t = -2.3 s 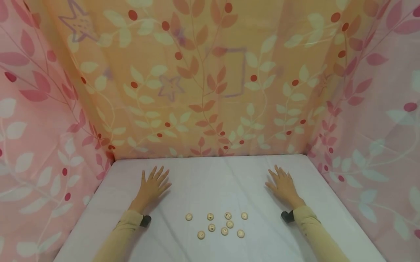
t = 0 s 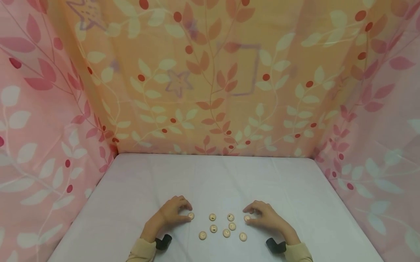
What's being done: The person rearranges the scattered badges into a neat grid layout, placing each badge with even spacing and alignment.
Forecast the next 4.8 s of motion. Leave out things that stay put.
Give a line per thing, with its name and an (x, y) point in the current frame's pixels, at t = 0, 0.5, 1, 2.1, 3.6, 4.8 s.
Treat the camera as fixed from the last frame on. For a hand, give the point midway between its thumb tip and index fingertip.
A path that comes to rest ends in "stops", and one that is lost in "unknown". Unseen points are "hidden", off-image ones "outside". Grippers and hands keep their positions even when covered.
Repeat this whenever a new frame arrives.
round wooden badge: (247, 218) (247, 218) (247, 217) (246, 200) (248, 184) (247, 183)
right hand: (245, 218) (246, 219) (247, 219) (245, 201) (248, 184) (250, 197)

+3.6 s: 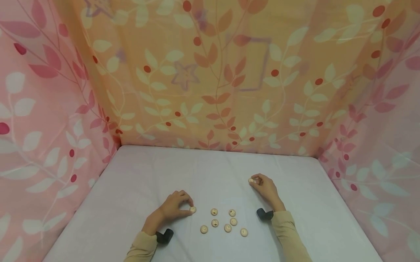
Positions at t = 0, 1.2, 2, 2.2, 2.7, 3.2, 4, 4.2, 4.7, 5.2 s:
round wooden badge: (244, 232) (244, 232) (244, 232) (244, 232) (244, 232) (244, 232) (244, 232) (244, 231) (245, 224) (247, 213)
right hand: (251, 181) (252, 194) (244, 208) (243, 212) (243, 225) (244, 234) (245, 234) (245, 233) (245, 226) (248, 216)

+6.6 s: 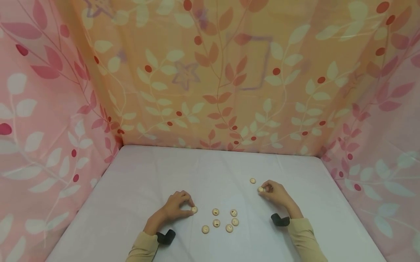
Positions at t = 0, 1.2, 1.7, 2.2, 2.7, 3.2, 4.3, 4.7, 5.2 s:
round wooden badge: (261, 190) (265, 182) stops
right hand: (262, 192) (266, 184) (266, 184) (266, 185) (264, 189) (258, 193) (241, 199) (237, 204) (234, 209)

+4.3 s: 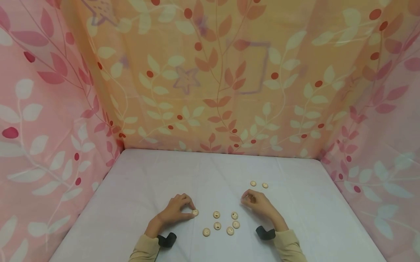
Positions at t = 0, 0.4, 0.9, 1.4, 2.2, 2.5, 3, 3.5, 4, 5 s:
round wooden badge with dark mark: (235, 215) (235, 215) (235, 215) (235, 215) (235, 214) (235, 214) (236, 212) (238, 209) (245, 204) (254, 200)
right hand: (242, 201) (238, 206) (235, 211) (234, 215) (233, 217) (233, 217) (233, 215) (237, 212) (243, 207) (252, 202)

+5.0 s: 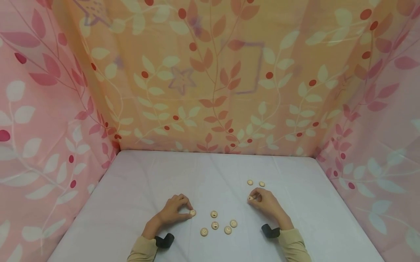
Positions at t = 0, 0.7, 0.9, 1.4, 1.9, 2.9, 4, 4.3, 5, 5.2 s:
round wooden badge with dark mark: (251, 199) (259, 193) (261, 192) (263, 190) (266, 189) (273, 185) stops
right hand: (249, 201) (257, 195) (259, 194) (262, 192) (264, 191) (272, 186) (273, 185) (273, 186) (269, 190) (266, 192)

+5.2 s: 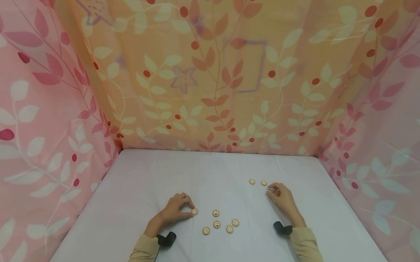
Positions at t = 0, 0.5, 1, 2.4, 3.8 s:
right hand: (268, 192) (260, 196) (250, 200) (234, 220) (235, 222)

